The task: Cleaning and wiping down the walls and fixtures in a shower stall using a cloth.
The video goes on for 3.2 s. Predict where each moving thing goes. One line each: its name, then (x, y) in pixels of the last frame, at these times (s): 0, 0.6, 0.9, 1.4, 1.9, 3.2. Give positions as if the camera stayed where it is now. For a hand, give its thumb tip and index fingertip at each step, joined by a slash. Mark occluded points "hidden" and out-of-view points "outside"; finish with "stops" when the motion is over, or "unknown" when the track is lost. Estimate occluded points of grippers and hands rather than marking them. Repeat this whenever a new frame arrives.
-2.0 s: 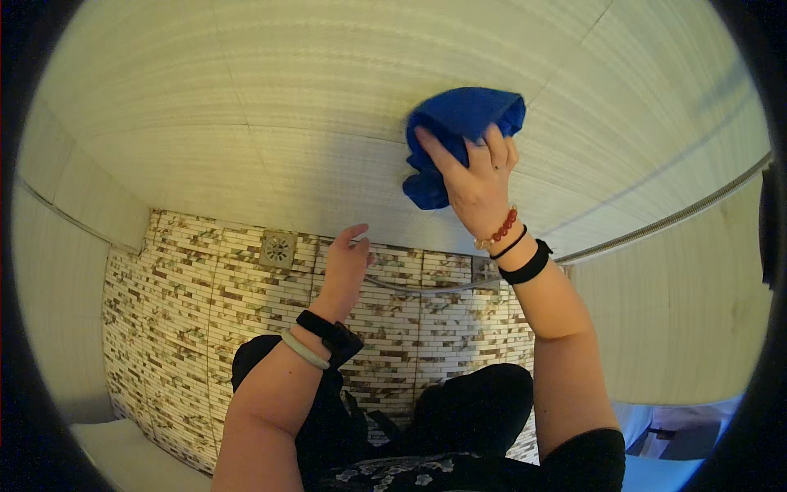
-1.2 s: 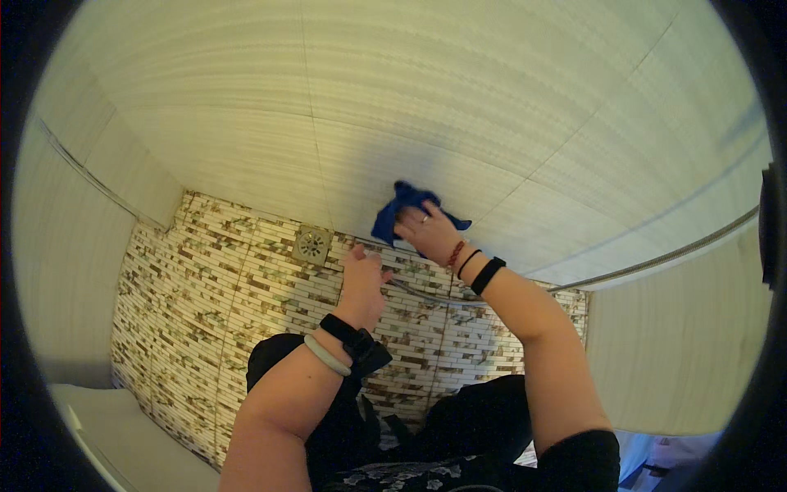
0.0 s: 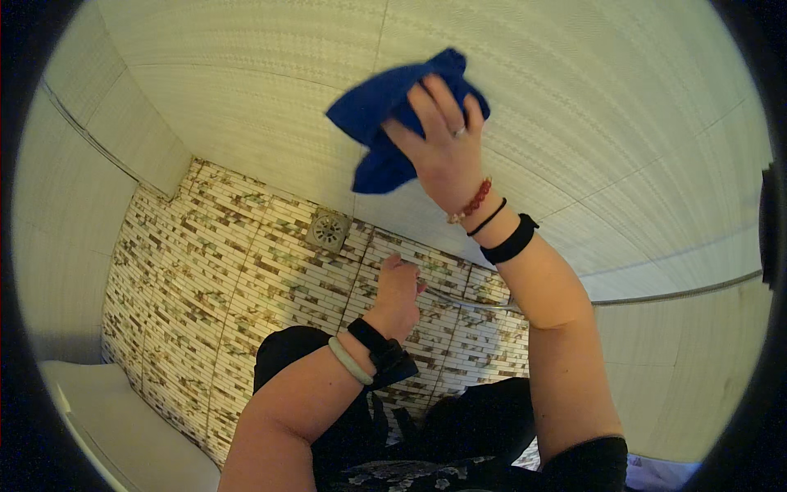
blue cleaning cloth: (403, 116) (380, 211) (356, 147) (448, 223) (607, 258) (527, 273)
left hand: (415, 267)/(398, 253) (397, 259)/(381, 249) (394, 260)/(378, 250) (402, 259)/(393, 247) (412, 258)/(401, 246) (428, 264)/(412, 251)
right hand: (406, 148)/(387, 129) (392, 227)/(376, 212) (364, 172)/(347, 148) (466, 241)/(453, 226) (598, 262)/(621, 246) (518, 276)/(522, 281)

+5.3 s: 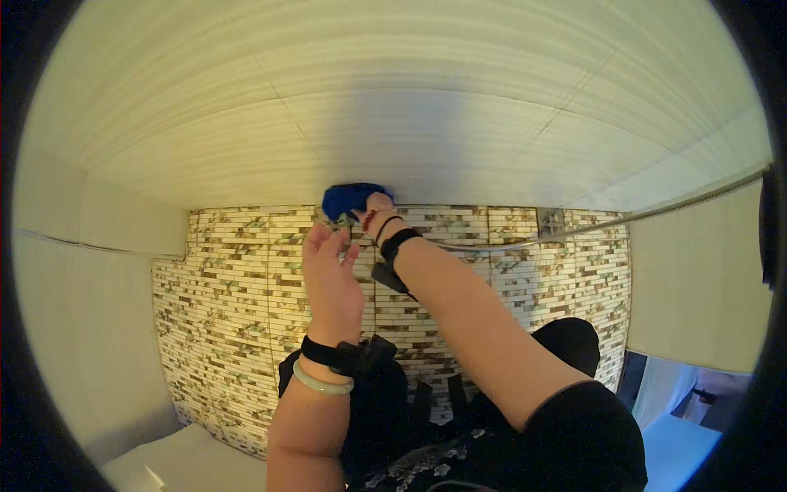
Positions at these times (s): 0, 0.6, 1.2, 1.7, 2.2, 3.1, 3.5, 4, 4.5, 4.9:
blue cleaning cloth: (354, 200) (498, 201) (547, 191) (487, 195) outside hidden hidden hidden hidden hidden
left hand: (335, 231)/(320, 221) (387, 218)/(376, 207) (377, 234)/(365, 226) (406, 293)/(389, 285) (557, 239)/(460, 174) unknown
right hand: (351, 216)/(370, 209) (484, 200)/(491, 196) (458, 204)/(461, 190) (500, 190)/(493, 186) (625, 14)/outside unknown

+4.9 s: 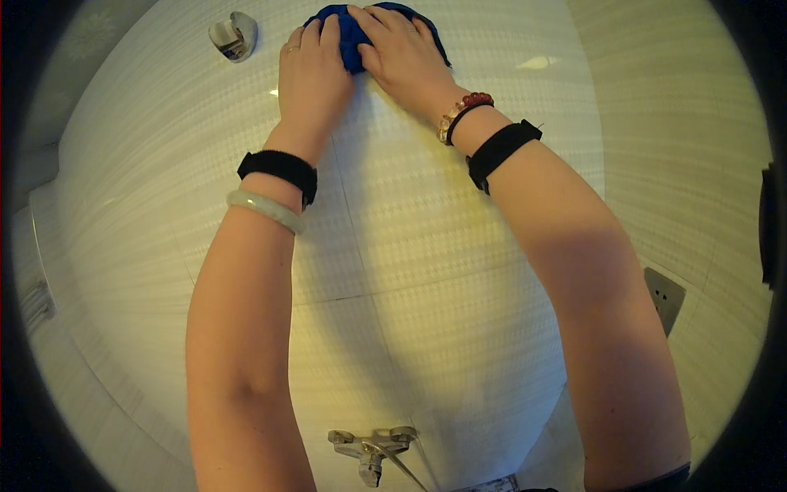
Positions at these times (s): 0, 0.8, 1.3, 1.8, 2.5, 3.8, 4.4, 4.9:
blue cleaning cloth: (366, 34) (394, 76) (404, 91) (395, 56) (418, 64) (509, 31) (529, 77) (541, 209)
left hand: (341, 49)/(334, 15) (378, 113)/(381, 54) (391, 125)/(385, 73) (385, 73)/(377, 31) (413, 84)/(399, 41) (502, 50)/(508, 8) (528, 104)/(534, 58) (537, 246)/(551, 204)
right hand: (364, 45)/(358, 7) (398, 106)/(398, 59) (412, 121)/(406, 74) (405, 75)/(402, 34) (430, 85)/(425, 44) (520, 36)/outside (542, 92)/(551, 55) (549, 233)/(571, 192)

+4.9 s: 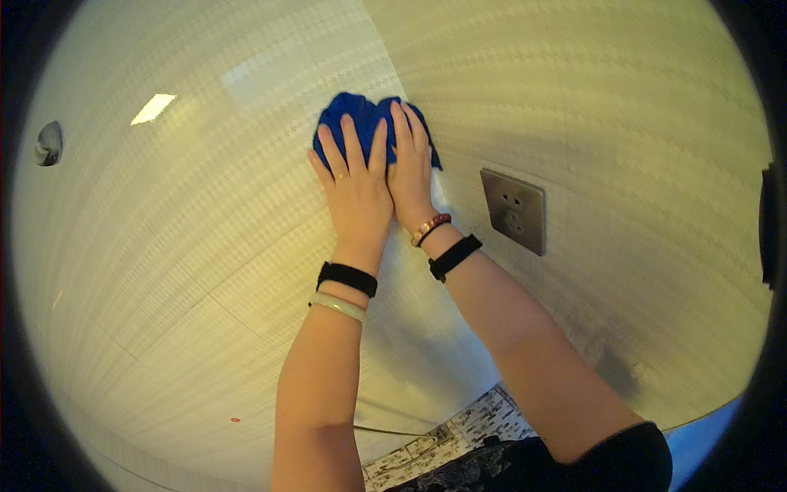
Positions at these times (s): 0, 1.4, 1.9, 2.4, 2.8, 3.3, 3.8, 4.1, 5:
blue cleaning cloth: (374, 130) (328, 140) (361, 195) (378, 251) (315, 193) (266, 174) (319, 265) (328, 290) (265, 271)
left hand: (386, 162)/(381, 122) (335, 174)/(321, 134) (368, 223)/(359, 191) (391, 277)/(378, 251) (330, 223)/(308, 192) (283, 203)/(259, 168) (332, 293)/(314, 265) (340, 318)/(320, 291) (281, 299)/(259, 273)
right hand: (390, 147)/(395, 104) (342, 160)/(324, 118) (362, 211)/(359, 180) (389, 268)/(377, 241) (328, 206)/(309, 176) (281, 190)/(257, 160) (332, 278)/(314, 256) (341, 302)/(318, 280) (277, 287)/(254, 267)

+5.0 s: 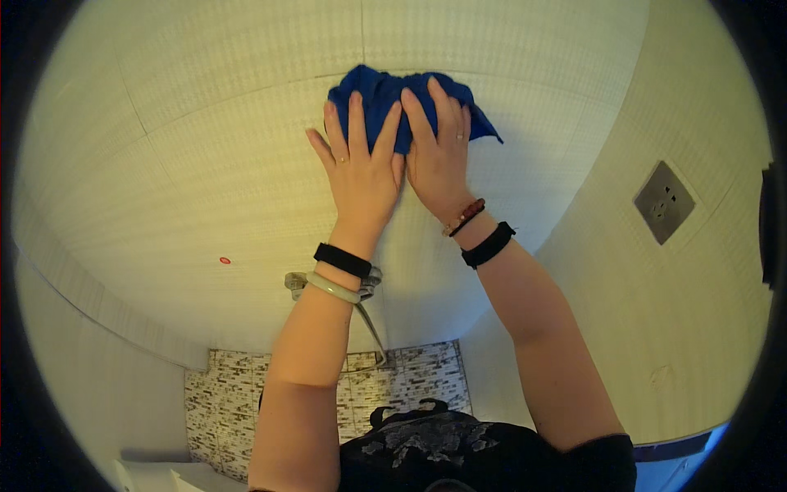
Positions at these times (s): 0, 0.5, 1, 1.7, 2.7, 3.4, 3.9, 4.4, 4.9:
blue cleaning cloth: (406, 108) (406, 196) (417, 210) (408, 246) (461, 146) (449, 244) (520, 160) (500, 229) (571, 140)
left hand: (396, 150)/(399, 107) (402, 227)/(405, 191) (407, 234)/(405, 205) (395, 265)/(394, 254) (463, 178)/(465, 135) (440, 264)/(446, 235) (497, 179)/(512, 153) (487, 247)/(501, 227) (563, 172)/(573, 149)
right hand: (405, 134)/(402, 96) (413, 219)/(411, 188) (443, 215)/(423, 192) (422, 260)/(402, 250) (487, 165)/(479, 143) (469, 255)/(459, 242) (525, 184)/(530, 157) (508, 247)/(509, 228) (574, 159)/(588, 137)

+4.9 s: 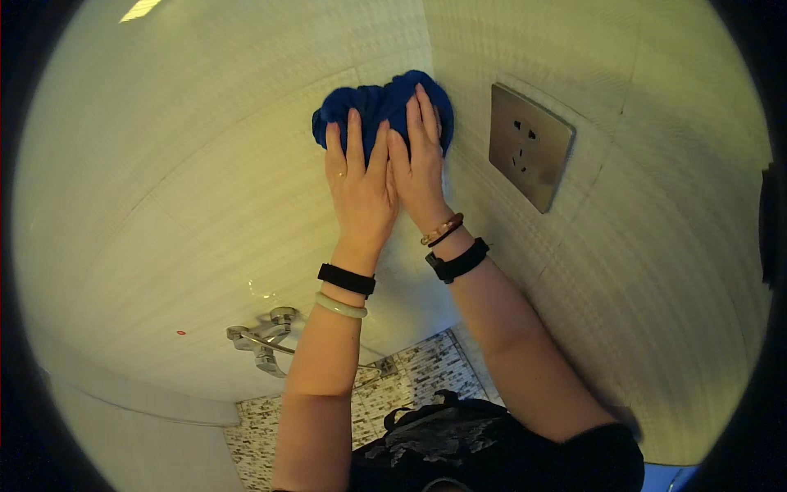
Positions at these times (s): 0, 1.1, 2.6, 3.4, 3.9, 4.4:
blue cleaning cloth: (384, 116) (422, 254) (347, 259) (303, 277) (355, 310) (338, 311)
left hand: (389, 156)/(387, 124) (422, 280)/(426, 260) (340, 282)/(333, 265) (303, 294)/(292, 280) (356, 321)/(340, 313) (344, 320)/(327, 316)
right hand: (398, 134)/(411, 98) (428, 261)/(436, 247) (357, 267)/(356, 251) (317, 284)/(316, 272) (359, 312)/(359, 305) (339, 314)/(337, 307)

